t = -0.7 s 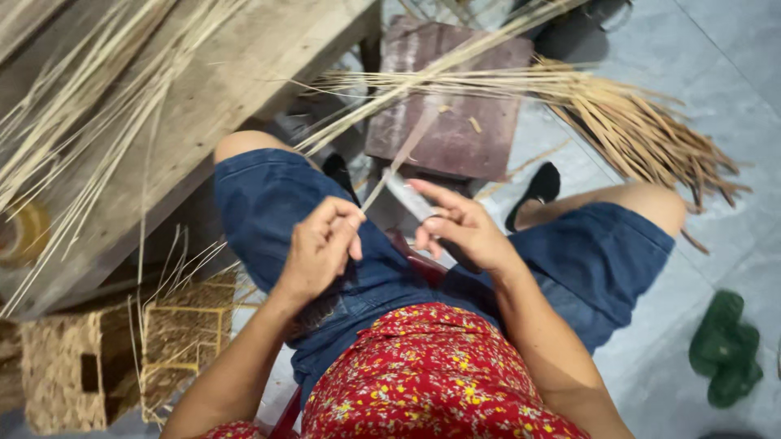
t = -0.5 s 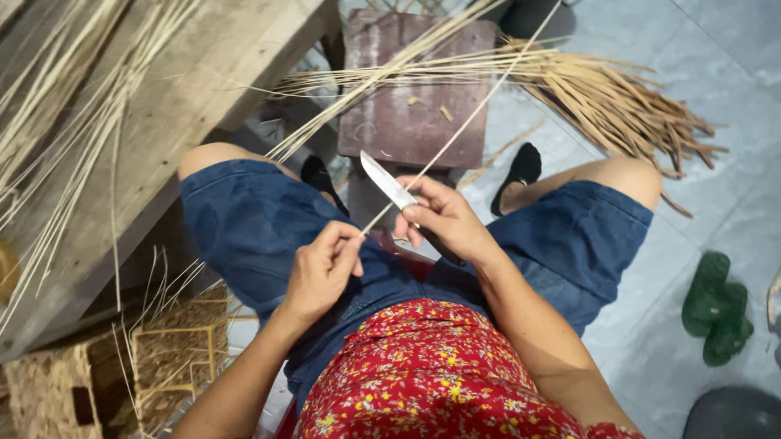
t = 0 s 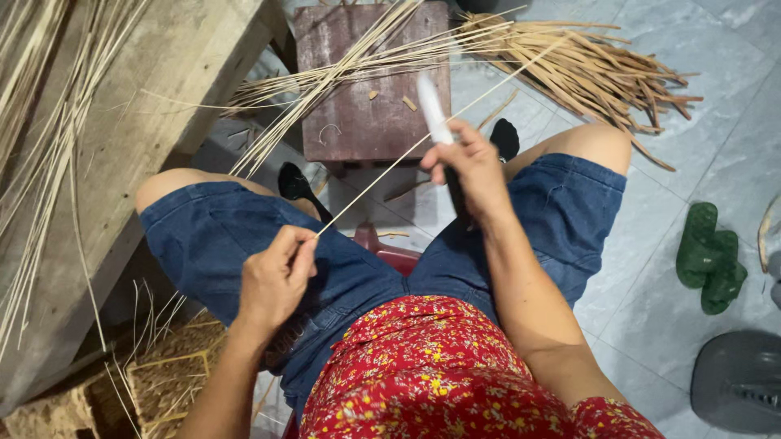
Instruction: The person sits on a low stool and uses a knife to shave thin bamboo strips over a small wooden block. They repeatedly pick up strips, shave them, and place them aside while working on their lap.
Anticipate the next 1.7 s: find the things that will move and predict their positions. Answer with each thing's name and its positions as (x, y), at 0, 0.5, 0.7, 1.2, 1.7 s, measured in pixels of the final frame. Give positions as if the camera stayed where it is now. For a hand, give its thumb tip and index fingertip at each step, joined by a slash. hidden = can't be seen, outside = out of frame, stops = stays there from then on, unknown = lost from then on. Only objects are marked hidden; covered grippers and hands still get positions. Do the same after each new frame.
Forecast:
knife with black handle: (444, 144) (540, 126) (534, 122) (387, 186) (461, 132)
single thin bamboo strip: (442, 129) (404, 163) (330, 162) (428, 128) (457, 114)
left hand: (312, 241)/(311, 239) (262, 245)/(265, 245) (275, 230)/(280, 231) (346, 200)/(345, 203) (311, 210)/(312, 213)
right hand: (441, 145)/(436, 127) (542, 110)/(546, 98) (524, 113)/(529, 94) (385, 188)/(374, 167) (458, 130)/(456, 113)

